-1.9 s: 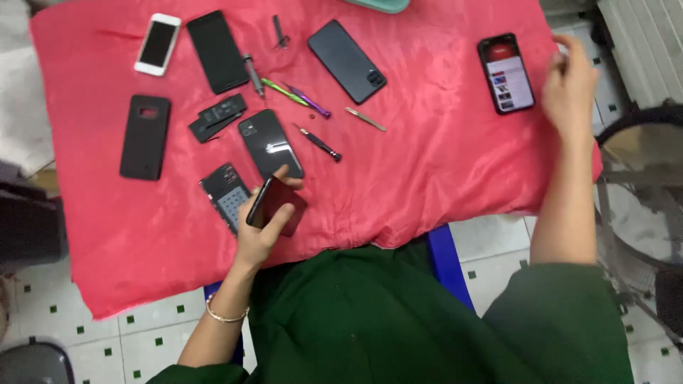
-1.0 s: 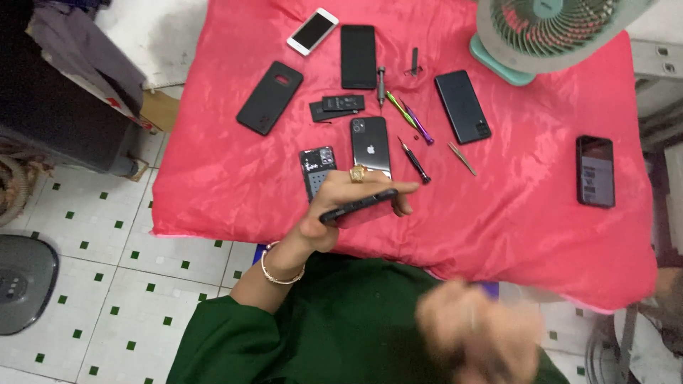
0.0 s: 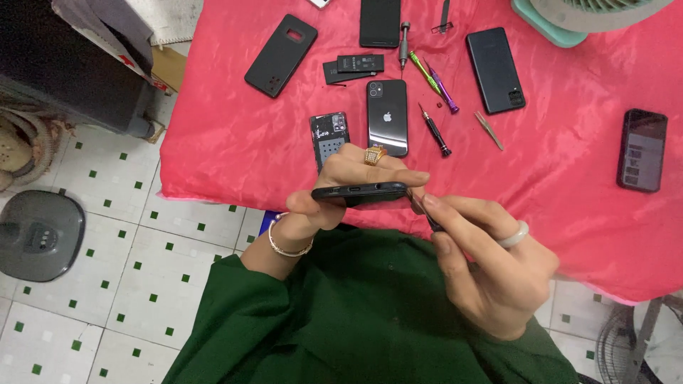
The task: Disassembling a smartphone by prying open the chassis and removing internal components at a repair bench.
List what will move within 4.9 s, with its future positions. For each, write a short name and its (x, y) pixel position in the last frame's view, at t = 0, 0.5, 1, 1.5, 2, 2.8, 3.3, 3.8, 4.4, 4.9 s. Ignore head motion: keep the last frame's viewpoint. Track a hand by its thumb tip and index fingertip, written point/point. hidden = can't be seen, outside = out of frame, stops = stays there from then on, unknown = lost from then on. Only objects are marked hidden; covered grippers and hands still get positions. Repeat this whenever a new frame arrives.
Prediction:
black smartphone with exposed back: (360, 193) (371, 200) (370, 198) (379, 199) (385, 193) (350, 140) (359, 134) (331, 126) (337, 127) (341, 128)
black-handled metal pry blade: (428, 214) (439, 219) (438, 218) (441, 216) (459, 207) (414, 151) (421, 149) (417, 201) (400, 198) (413, 194)
left hand: (283, 207)/(423, 178) (301, 213)/(428, 185) (302, 213)/(427, 182) (321, 232)/(424, 177) (321, 176)/(433, 186) (284, 102)/(345, 61) (340, 151)/(392, 99) (274, 98)/(366, 74) (295, 88)/(358, 88) (303, 90)/(360, 89)
right hand: (442, 225)/(430, 203) (451, 224)/(437, 203) (449, 218)/(431, 203) (446, 222)/(434, 199) (455, 220)/(450, 177) (390, 164)/(401, 155) (405, 159)/(413, 165) (385, 194)/(402, 170) (401, 182)/(398, 176) (405, 175)/(387, 174)

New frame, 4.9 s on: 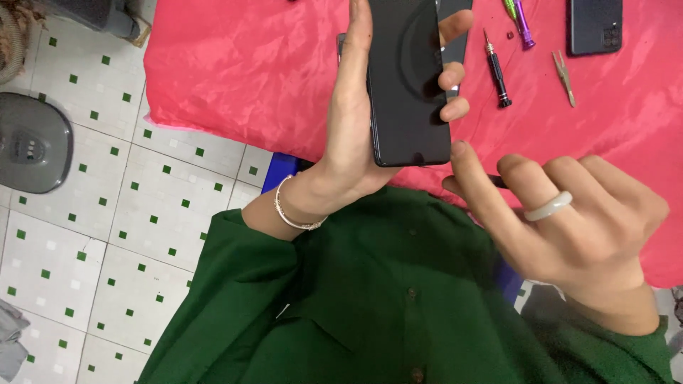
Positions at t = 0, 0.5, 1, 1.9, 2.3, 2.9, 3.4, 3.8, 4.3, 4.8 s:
black smartphone with exposed back: (407, 70) (408, 71) (403, 67) (413, 61) (416, 62) (421, 63) (428, 68) (419, 73) (423, 75) (427, 66)
black-handled metal pry blade: (494, 181) (501, 182) (433, 163) (419, 145) (423, 147) (430, 150) (433, 164) (421, 158) (420, 154) (428, 147)
left hand: outside/(449, 7) (363, 3)/(441, 4) (361, 8)/(429, 5) (408, 9)/outside (428, 21)/outside (410, 5)/(445, 13) (400, 11)/(463, 20) (399, 23)/(451, 28) (418, 26)/(442, 10) (413, 17)/(448, 16)
right hand: (487, 153)/(460, 146) (488, 156)/(471, 152) (450, 141)/(451, 158) (438, 134)/(438, 150) (435, 130)/(435, 149) (432, 150)/(445, 148) (458, 150)/(456, 164) (451, 145)/(440, 156) (431, 143)/(438, 154) (426, 154)/(446, 147)

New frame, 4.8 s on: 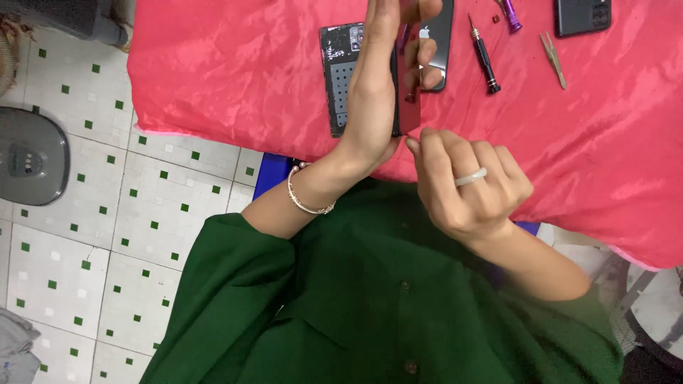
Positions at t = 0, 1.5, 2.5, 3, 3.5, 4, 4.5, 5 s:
black smartphone with exposed back: (407, 53) (421, 64) (425, 63) (427, 71) (421, 67) (414, 66) (396, 64) (378, 58)
black-handled metal pry blade: (413, 138) (412, 151) (412, 147) (415, 154) (428, 157) (426, 159) stops
left hand: (388, 3)/outside (410, 15)/(445, 1) (416, 18)/(445, 9) (418, 28)/(445, 2) (405, 11)/(439, 2) (385, 13)/outside (359, 25)/(409, 23) (341, 36)/(400, 30)
right hand: (411, 145)/(432, 137) (415, 142)/(429, 151) (406, 147)/(426, 148) (409, 156)/(428, 152) (444, 160)/(444, 148) (443, 158)/(443, 152) (430, 152)/(442, 151) (431, 151)/(438, 150)

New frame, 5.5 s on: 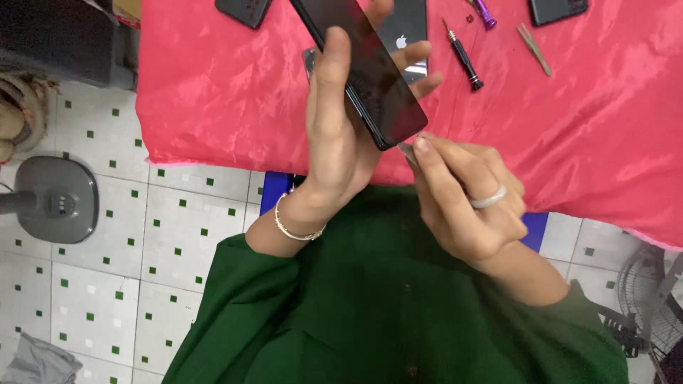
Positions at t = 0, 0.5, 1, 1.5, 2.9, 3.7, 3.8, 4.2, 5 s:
black smartphone with exposed back: (357, 59) (398, 55) (411, 71) (412, 67) (346, 41) (384, 26) (376, 29) (355, 38) (282, 47)
black-handled metal pry blade: (409, 154) (459, 166) (465, 179) (460, 185) (447, 151) (436, 138) (425, 139) (404, 146) (385, 156)
left hand: (334, 37)/(383, 9) (412, 127)/(447, 32) (407, 126)/(449, 54) (420, 126)/(453, 56) (413, 124)/(399, 24) (402, 74)/outside (372, 50)/outside (367, 62)/outside (323, 89)/(278, 14)
right hand: (414, 147)/(419, 142) (488, 163)/(470, 150) (482, 168)/(473, 163) (473, 168)/(474, 168) (474, 145)/(464, 135) (437, 132)/(445, 130) (426, 133)/(431, 132) (411, 146)/(411, 136) (390, 151)/(392, 148)

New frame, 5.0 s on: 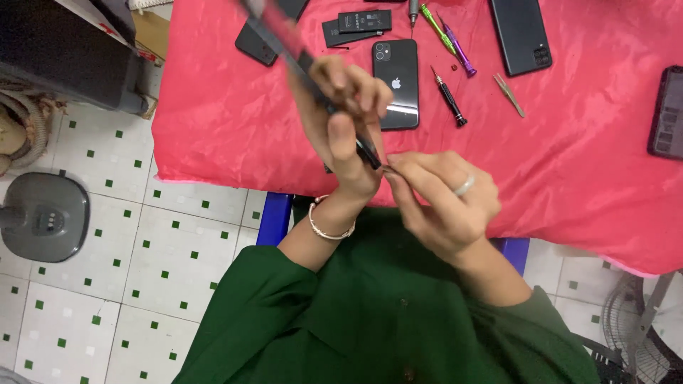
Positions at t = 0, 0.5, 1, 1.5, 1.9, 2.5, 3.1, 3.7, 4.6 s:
black smartphone with exposed back: (307, 75) (325, 57) (360, 79) (371, 82) (405, 80) (408, 77) (405, 72) (414, 91) (420, 87)
black-handled metal pry blade: (387, 169) (407, 169) (411, 175) (416, 175) (425, 173) (439, 173) (459, 171) (472, 181) (484, 164)
left hand: (340, 109)/(305, 50) (331, 66)/(325, 22) (366, 84)/(357, 24) (379, 103)/(344, 28) (417, 115)/(373, 32) (415, 115)/(364, 29) (412, 100)/(382, 49) (409, 108)/(401, 79) (425, 113)/(407, 84)
right hand: (392, 165)/(394, 161) (416, 167)/(415, 163) (395, 169)/(401, 177) (402, 175)/(407, 182) (408, 173)/(411, 187) (424, 167)/(426, 179) (431, 163)/(435, 169) (446, 174)/(450, 162) (464, 143)/(452, 156)

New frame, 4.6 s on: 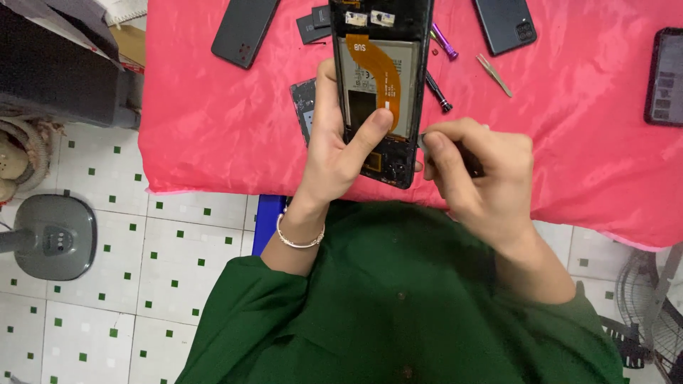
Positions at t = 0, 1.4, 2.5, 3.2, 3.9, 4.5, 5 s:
black smartphone with exposed back: (380, 81) (385, 61) (395, 94) (391, 93) (399, 95) stops
black-handled metal pry blade: (457, 154) (409, 112) (414, 130) (430, 127) (427, 139) stops
left hand: (386, 108)/(367, 79) (401, 104)/(360, 23) (401, 129)/(393, 72) (385, 125)/(388, 72) (403, 131)/(394, 73) (404, 133)/(393, 72) (405, 137)/(393, 68)
right hand: (434, 134)/(425, 148) (404, 89)/(400, 108) (408, 114)/(410, 135) (426, 109)/(430, 133) (415, 114)/(410, 124) (418, 115)/(411, 123) (423, 120)/(418, 129)

